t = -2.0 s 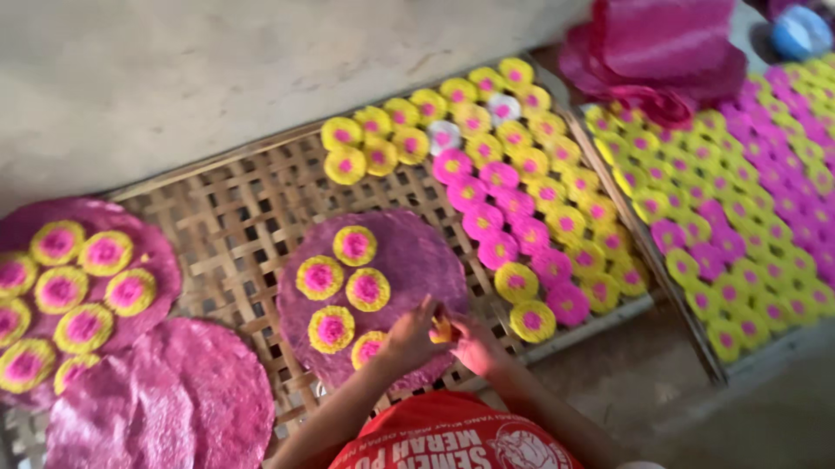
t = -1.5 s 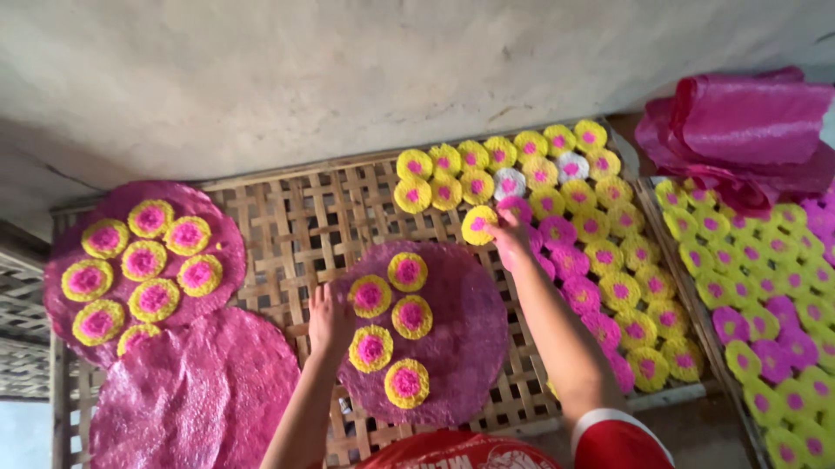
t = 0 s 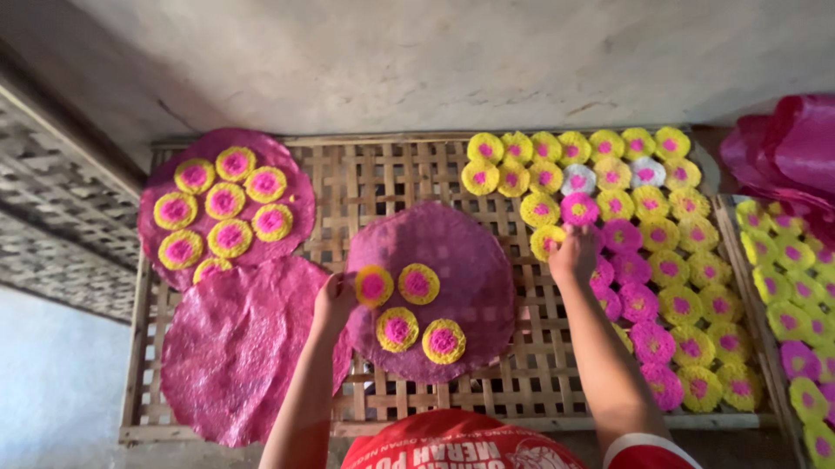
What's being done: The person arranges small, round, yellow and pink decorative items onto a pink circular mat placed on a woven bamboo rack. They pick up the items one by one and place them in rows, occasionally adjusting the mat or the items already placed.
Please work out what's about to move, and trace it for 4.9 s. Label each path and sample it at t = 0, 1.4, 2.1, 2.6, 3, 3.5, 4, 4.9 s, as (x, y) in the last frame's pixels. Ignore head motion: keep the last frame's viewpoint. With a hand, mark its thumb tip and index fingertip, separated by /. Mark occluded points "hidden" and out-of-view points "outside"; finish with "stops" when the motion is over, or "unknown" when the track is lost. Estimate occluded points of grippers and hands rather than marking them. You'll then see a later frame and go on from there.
translucent purple-pink round mat: (431, 292) (419, 288) (410, 283) (407, 286) (429, 281) (408, 281) (414, 271) (301, 335)
yellow disc with pink center: (417, 283) (417, 283) (544, 317) (555, 311) stops
yellow disc with pink center: (397, 330) (397, 330) (397, 330) (397, 330) (441, 326) (558, 349) stops
yellow disc with pink center: (444, 341) (444, 341) (444, 341) (444, 341) (444, 341) (444, 341) (463, 319) (588, 390)
left hand: (350, 282)/(352, 275) (371, 287)/(382, 288) (342, 301)/(348, 297) (355, 329)/(362, 322) (380, 324)/(392, 325) (360, 342)/(364, 339) (404, 343)/(415, 329) (279, 350)/(280, 348)
right hand: (550, 240)/(562, 225) (488, 275)/(495, 264) (552, 315)/(559, 306) (546, 303)/(560, 292) (457, 326)/(454, 318) (569, 351)/(580, 341) (472, 337)/(478, 319) (593, 393)/(614, 382)

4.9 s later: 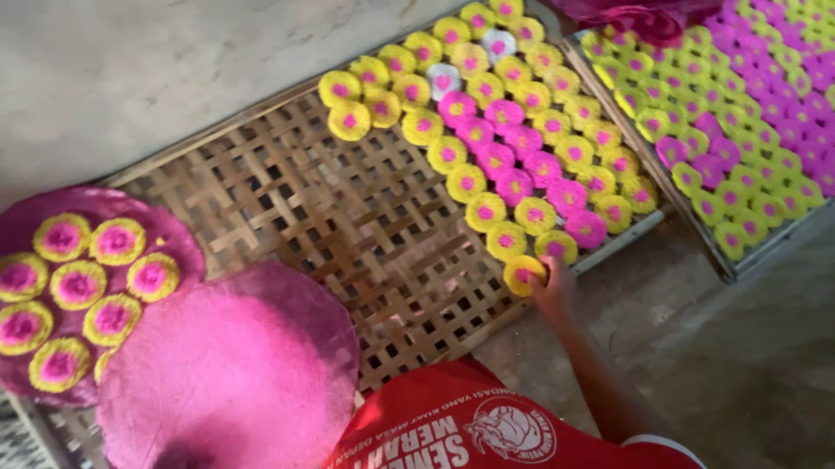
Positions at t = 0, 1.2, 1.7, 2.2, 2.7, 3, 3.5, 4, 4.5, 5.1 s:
translucent purple-pink round mat: (228, 371) (135, 415) stops
bright pink round mat: (86, 290) (80, 272) outside (287, 300) stops
yellow disc with pink center: (524, 275) hidden (490, 289) stops
yellow disc with pink center: (116, 241) (116, 241) (27, 189) (326, 256) (309, 251) (309, 258) (364, 182) (378, 150) stops
yellow disc with pink center: (61, 236) (61, 236) outside (283, 236) (283, 236) (283, 236) (283, 236) (294, 236) (332, 214) (348, 160)
yellow disc with pink center: (18, 276) (18, 276) outside (226, 259) (226, 259) (226, 259) (226, 259) (226, 259) (226, 259) (248, 252)
yellow disc with pink center: (21, 327) (21, 327) outside (217, 301) stops
yellow disc with pink center: (59, 365) (59, 365) outside (223, 349) stops
yellow disc with pink center: (77, 284) (77, 284) outside (285, 283) stops
yellow disc with pink center: (106, 363) (106, 363) outside (291, 377) stops
yellow disc with pink center: (111, 319) (111, 319) outside (298, 329) stops
yellow disc with pink center: (153, 276) (153, 276) (31, 247) (335, 309) stops
left hand: (219, 395)/(221, 391) (34, 343)/(30, 348) outside (190, 350)/(170, 341) (266, 249)/(252, 232) (276, 235)/(255, 221) (284, 241)/(266, 228) (298, 232)/(280, 229) (324, 222)/(313, 217) (239, 259)/(221, 258)
right hand: (529, 275)/(542, 257) (176, 224)/(188, 205) (110, 172)/(111, 168) (371, 265)/(376, 243) (319, 262)/(315, 253) (307, 275)/(316, 262) (366, 171)/(363, 169) (386, 144)/(387, 125) (336, 208)/(333, 210) (354, 155)/(351, 136)

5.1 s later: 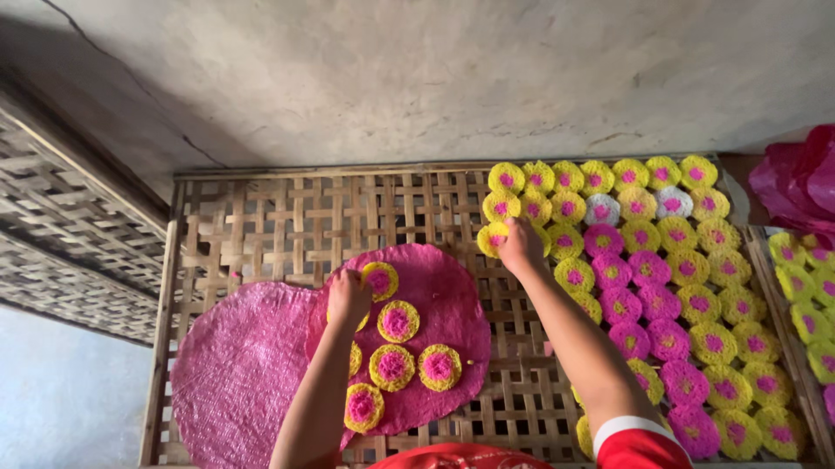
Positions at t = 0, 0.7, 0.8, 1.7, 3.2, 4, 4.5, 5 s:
bright pink round mat: (399, 339) (399, 339) (399, 339) (399, 339) (399, 339) (420, 348) (415, 335) (392, 326)
yellow disc with pink center: (378, 280) (494, 283) (525, 284) (541, 280) stops
yellow disc with pink center: (349, 318) (349, 318) (349, 318) (349, 318) (349, 318) (377, 314) (404, 295) (508, 275)
yellow disc with pink center: (352, 360) (352, 360) (352, 360) (352, 360) (364, 364) (319, 401) stops
yellow disc with pink center: (398, 320) (398, 320) (398, 320) (426, 343) (418, 344) (392, 336) (372, 329) (372, 329)
left hand: (367, 281)/(355, 273) (421, 322)/(412, 294) (411, 329)/(406, 296) (423, 345)/(415, 321) (376, 347)/(367, 329) (358, 316)/(362, 300) (347, 315)/(354, 300) (304, 340)/(299, 328)
right hand: (502, 236)/(508, 220) (498, 280)/(501, 268) (529, 281)/(534, 268) (449, 339)/(446, 337) (431, 356)/(430, 339) (373, 326)/(384, 308) (404, 302)/(408, 293) (511, 271)/(521, 253)

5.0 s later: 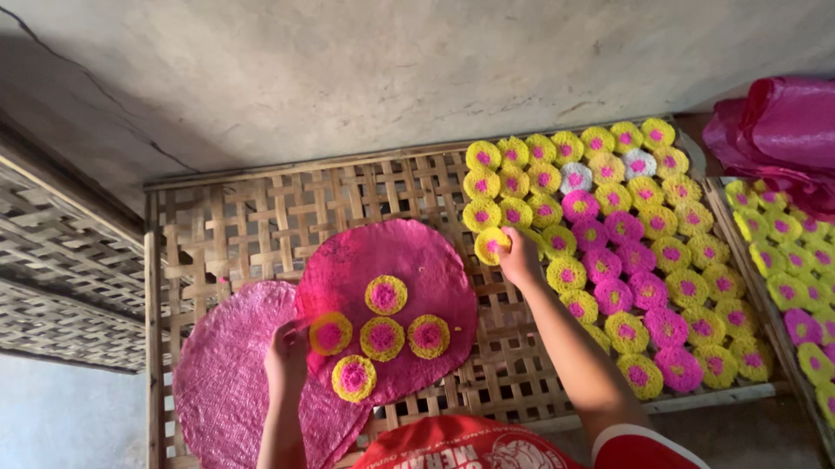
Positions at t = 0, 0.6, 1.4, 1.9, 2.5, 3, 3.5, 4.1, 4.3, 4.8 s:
bright pink round mat: (386, 310) (391, 303) (391, 303) (398, 298) (393, 303) (372, 304) (376, 309) (382, 307) (387, 308) (382, 300)
yellow disc with pink center: (330, 334) (330, 334) (330, 334) (330, 334) (404, 313) (528, 278) stops
yellow disc with pink center: (385, 294) (385, 294) (385, 294) (385, 294) (385, 294) (385, 294) (385, 294) (390, 297) (394, 294) (467, 282)
yellow disc with pink center: (428, 336) (410, 330) (401, 331) (403, 343) stops
left hand: (299, 333)/(294, 322) (410, 385)/(408, 361) (407, 386)/(406, 370) (320, 337)/(315, 331) (320, 339)/(325, 338) (309, 353)/(311, 351) (321, 331)/(324, 328) (338, 335)/(364, 320) (340, 333)/(365, 321) (307, 329)/(325, 317)
right hand: (495, 244)/(503, 225) (423, 352)/(425, 335) (423, 336)/(426, 324) (370, 338)/(373, 327) (425, 305)/(422, 297) (535, 277)/(544, 264) (490, 281)/(502, 261) (403, 294)/(402, 291) (405, 297)/(406, 288) (467, 280)/(475, 271)

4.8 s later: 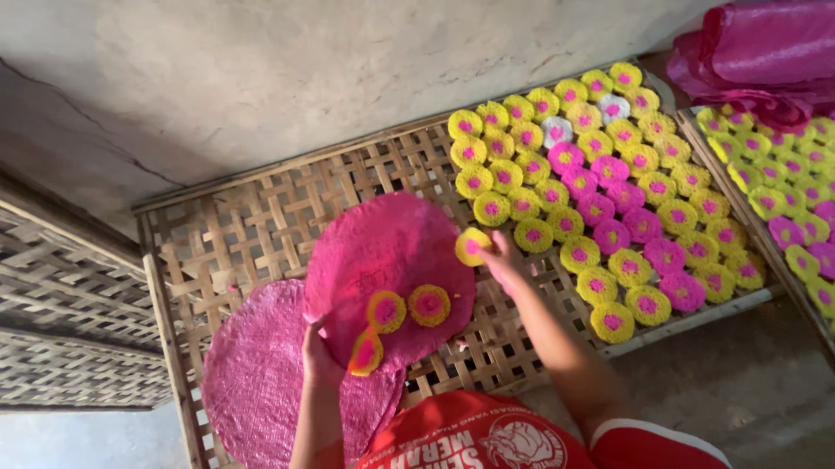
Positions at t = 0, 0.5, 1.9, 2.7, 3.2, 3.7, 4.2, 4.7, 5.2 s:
bright pink round mat: (389, 281) (387, 279) (382, 285) (401, 268) (385, 279) (387, 280) (385, 270) (373, 296) (311, 347)
yellow disc with pink center: (472, 246) (499, 234) stops
yellow disc with pink center: (365, 353) (365, 353) (547, 264) stops
yellow disc with pink center: (386, 310) (386, 310) (386, 310) (414, 286) (458, 282) (510, 267) stops
yellow disc with pink center: (428, 305) (428, 305) (428, 305) (428, 305) (428, 305) (428, 305) (432, 301) (512, 292) (559, 293)
left hand: (321, 319)/(336, 305) (332, 349)/(333, 343) (341, 344)/(341, 344) (380, 307)/(390, 293) (343, 329)/(352, 327) (377, 352)/(381, 349) (405, 335)/(407, 324) (330, 354)/(348, 348) (266, 408)/(263, 404)
right hand: (469, 247)/(475, 238) (496, 240)/(508, 215) (554, 263)/(560, 250) (410, 294)/(410, 283) (464, 278)/(466, 269) (517, 269)/(523, 248) (421, 310)/(423, 298) (519, 291)/(514, 286) (565, 293)/(584, 266)

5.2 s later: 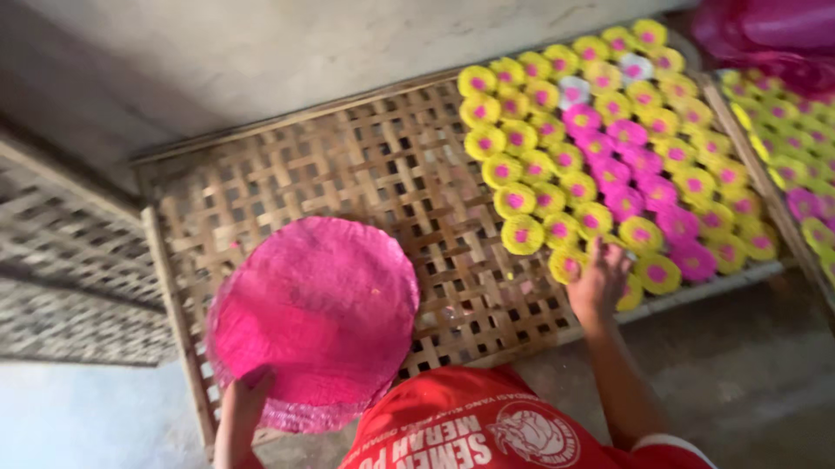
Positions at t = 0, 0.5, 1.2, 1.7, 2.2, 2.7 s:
bright pink round mat: (317, 313) (320, 322) (623, 270) outside outside outside
left hand: (272, 372)/(268, 367) (281, 365)/(220, 381) (486, 237)/(458, 207) outside outside (832, 224)/(809, 204)
right hand: (574, 267)/(596, 240) (525, 280)/(530, 261) (754, 384)/(761, 373) outside outside outside

